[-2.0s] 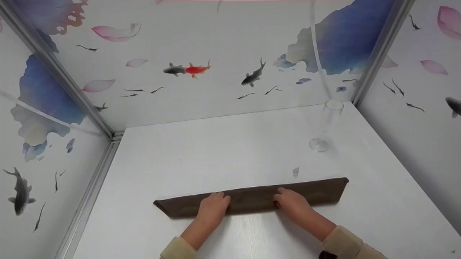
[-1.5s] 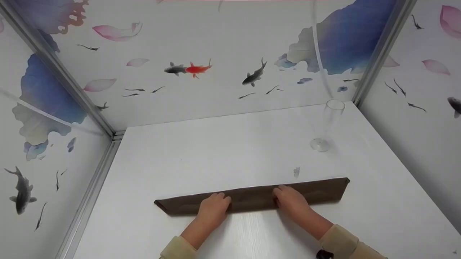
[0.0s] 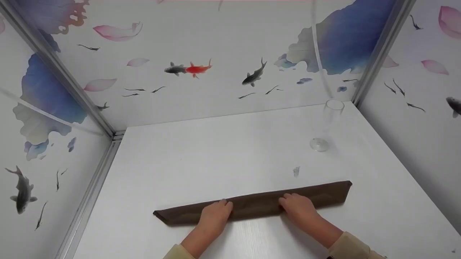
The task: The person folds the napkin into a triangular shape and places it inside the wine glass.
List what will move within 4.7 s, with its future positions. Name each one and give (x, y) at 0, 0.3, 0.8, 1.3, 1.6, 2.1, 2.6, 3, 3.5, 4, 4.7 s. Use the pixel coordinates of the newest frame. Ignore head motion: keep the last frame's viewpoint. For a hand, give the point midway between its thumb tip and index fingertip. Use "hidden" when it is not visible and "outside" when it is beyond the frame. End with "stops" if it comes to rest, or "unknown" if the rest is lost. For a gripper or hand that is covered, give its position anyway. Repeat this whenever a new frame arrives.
left hand: (231, 212) (229, 213) (230, 207) (229, 206) (229, 206) (231, 211) (231, 209) (230, 205) (231, 202) (234, 204) (238, 207)
right hand: (288, 208) (287, 206) (286, 202) (285, 199) (285, 199) (288, 203) (286, 202) (283, 199) (281, 196) stops

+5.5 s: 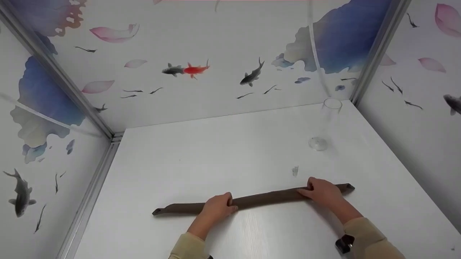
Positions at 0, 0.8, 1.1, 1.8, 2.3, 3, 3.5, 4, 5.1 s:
left hand: (237, 207) (237, 207) (237, 207) (235, 208) (225, 209) (203, 209) (210, 207) (230, 207) (244, 201)
right hand: (306, 192) (289, 195) (275, 199) (257, 203) (257, 203) (258, 203) (259, 202) (261, 198) (264, 199)

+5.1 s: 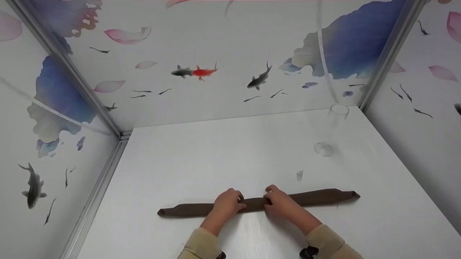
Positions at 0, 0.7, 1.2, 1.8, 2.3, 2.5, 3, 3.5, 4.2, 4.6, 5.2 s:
brown cloth napkin: (255, 204) (255, 203) (249, 174) (246, 150) (241, 134) (239, 130) (237, 129) (238, 132) (238, 138) (238, 143) (239, 149)
left hand: (247, 204) (247, 204) (242, 179) (237, 153) (234, 138) (232, 134) (229, 127) (230, 125) (235, 127) (233, 129) (235, 134)
right hand: (268, 203) (271, 200) (265, 173) (260, 152) (256, 136) (255, 131) (251, 126) (251, 128) (252, 133) (248, 137) (244, 140)

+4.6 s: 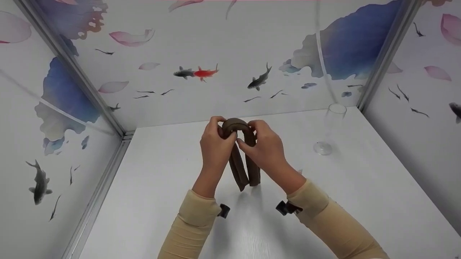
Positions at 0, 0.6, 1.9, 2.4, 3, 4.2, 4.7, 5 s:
brown cloth napkin: (238, 140) (239, 147) (240, 155) (241, 158) (242, 160) (250, 167) (246, 157) (247, 153)
left hand: (234, 127) (235, 132) (244, 153) (246, 155) (247, 158) (253, 166) (250, 155) (251, 152)
right hand: (247, 134) (244, 138) (244, 140) (242, 142) (241, 142) (248, 141) (283, 128) (317, 121)

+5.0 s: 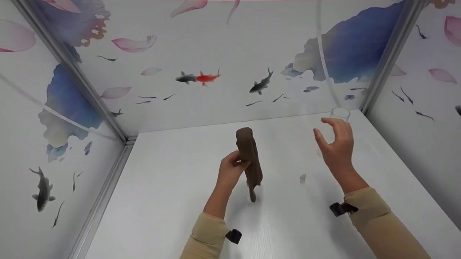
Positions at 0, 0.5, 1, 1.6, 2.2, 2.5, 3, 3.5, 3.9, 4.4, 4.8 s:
brown cloth napkin: (250, 158) (257, 155) (258, 153) (256, 151) (255, 147) (251, 145) (244, 146) (232, 147) (223, 148) (219, 150) (218, 146)
clear wine glass: (338, 122) (338, 122) (338, 122) (335, 130) (331, 134) (321, 137) (302, 149) (281, 159) (268, 164) (260, 168) (259, 168)
left hand: (254, 157) (260, 154) (262, 151) (260, 150) (259, 147) (256, 145) (248, 145) (237, 148) (228, 149) (224, 151) (224, 147)
right hand: (320, 126) (345, 123) (344, 122) (342, 121) (335, 124) (326, 128) (305, 138) (283, 147) (270, 153) (262, 157) (262, 158)

